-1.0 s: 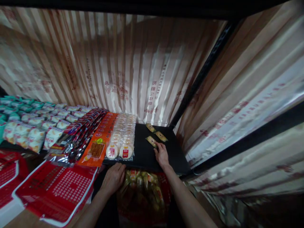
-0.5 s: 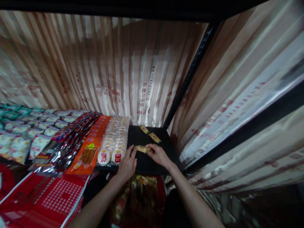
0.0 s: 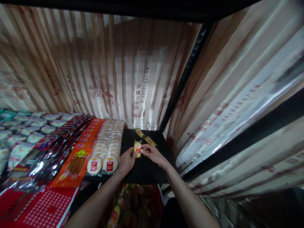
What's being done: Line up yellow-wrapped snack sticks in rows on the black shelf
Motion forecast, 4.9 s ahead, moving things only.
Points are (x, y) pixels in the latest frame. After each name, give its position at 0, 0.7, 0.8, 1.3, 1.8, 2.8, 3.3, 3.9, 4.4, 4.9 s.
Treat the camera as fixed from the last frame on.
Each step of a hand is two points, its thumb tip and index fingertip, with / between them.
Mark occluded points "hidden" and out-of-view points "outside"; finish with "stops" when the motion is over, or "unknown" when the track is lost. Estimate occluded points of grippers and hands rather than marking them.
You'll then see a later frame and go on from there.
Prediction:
yellow-wrapped snack stick: (137, 149) (135, 130) (132, 127) (128, 126) stops
yellow-wrapped snack stick: (139, 133) (139, 133) (139, 133) (139, 133) (139, 133) (138, 134) (140, 134) (136, 128) (133, 125) (132, 125)
left hand: (135, 153)/(135, 150) (133, 133)/(134, 133) (133, 131)/(135, 131) (132, 128)/(132, 127) (133, 130)/(134, 128) unknown
right hand: (140, 150)/(139, 148) (136, 132)/(136, 131) (134, 130)/(134, 130) (131, 129)/(129, 128) (133, 129)/(131, 128) (142, 131)/(139, 133) (143, 127)/(142, 131) (137, 129)/(137, 129) (135, 126)/(135, 127) (133, 128)/(133, 128)

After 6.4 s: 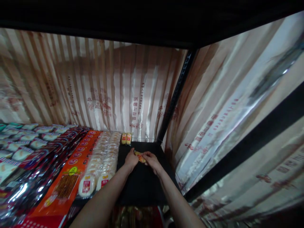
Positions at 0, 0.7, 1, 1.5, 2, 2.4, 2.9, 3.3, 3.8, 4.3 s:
yellow-wrapped snack stick: (141, 157) (137, 148) (137, 141) (134, 139) stops
yellow-wrapped snack stick: hidden hidden hidden hidden hidden hidden hidden (113, 217) (115, 215) outside
right hand: (142, 153)/(142, 155) (138, 149)/(138, 149) (138, 143)/(138, 141) (136, 140)/(136, 140) (136, 140)/(136, 141) (138, 145)/(137, 144) (140, 188)/(137, 185) (121, 222)/(116, 213) (121, 219)/(119, 209) outside/(121, 223)

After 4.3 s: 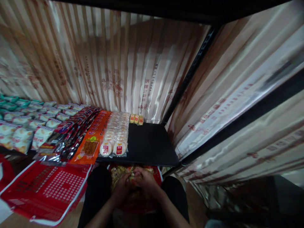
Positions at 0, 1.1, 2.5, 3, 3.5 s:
yellow-wrapped snack stick: (133, 177) (143, 146) (133, 119) (133, 118) (132, 121)
left hand: (128, 183)/(132, 174) (138, 152)/(137, 147) unknown
right hand: (137, 178)/(133, 174) (143, 149)/(143, 146) (134, 125)/(134, 123) (135, 126)/(134, 124) (138, 136)/(136, 133)

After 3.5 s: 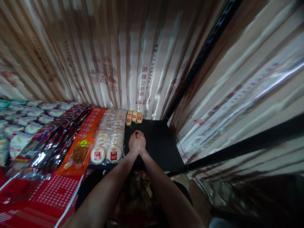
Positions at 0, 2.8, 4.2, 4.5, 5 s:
yellow-wrapped snack stick: hidden (138, 171) (138, 125) (136, 121) (135, 120)
left hand: (137, 135)/(137, 133) (137, 171)/(134, 162) (137, 128)/(137, 127) (136, 125)/(136, 124) (135, 125)/(136, 124)
right hand: (136, 137)/(134, 133) (144, 177)/(145, 174) (139, 128)/(140, 125) (138, 125)/(139, 122) (137, 126)/(138, 121)

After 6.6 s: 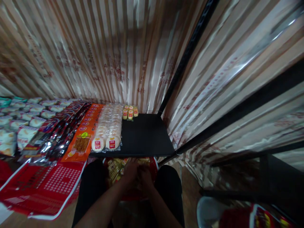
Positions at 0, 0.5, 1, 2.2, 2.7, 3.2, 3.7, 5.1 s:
yellow-wrapped snack stick: hidden hidden hidden (140, 134) (139, 120) (138, 114) (136, 114) (135, 115)
left hand: (136, 165)/(139, 162) (136, 159)/(138, 158) (140, 167)/(142, 167) (137, 139)/(137, 138) (138, 127)/(138, 124) (136, 122)/(135, 118) (135, 122)/(135, 119) (141, 176)/(145, 172)

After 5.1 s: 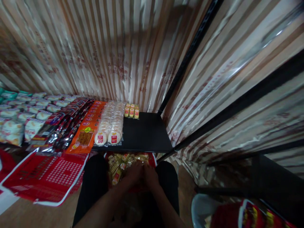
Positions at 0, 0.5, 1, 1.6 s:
yellow-wrapped snack stick: hidden hidden (145, 162) (138, 142)
left hand: (140, 170)/(144, 167) (140, 172)/(144, 168) (144, 166)/(147, 165) (137, 146)/(137, 147)
right hand: (145, 170)/(142, 168) (144, 171)/(140, 168) (148, 163)/(142, 155) (139, 145)/(139, 144)

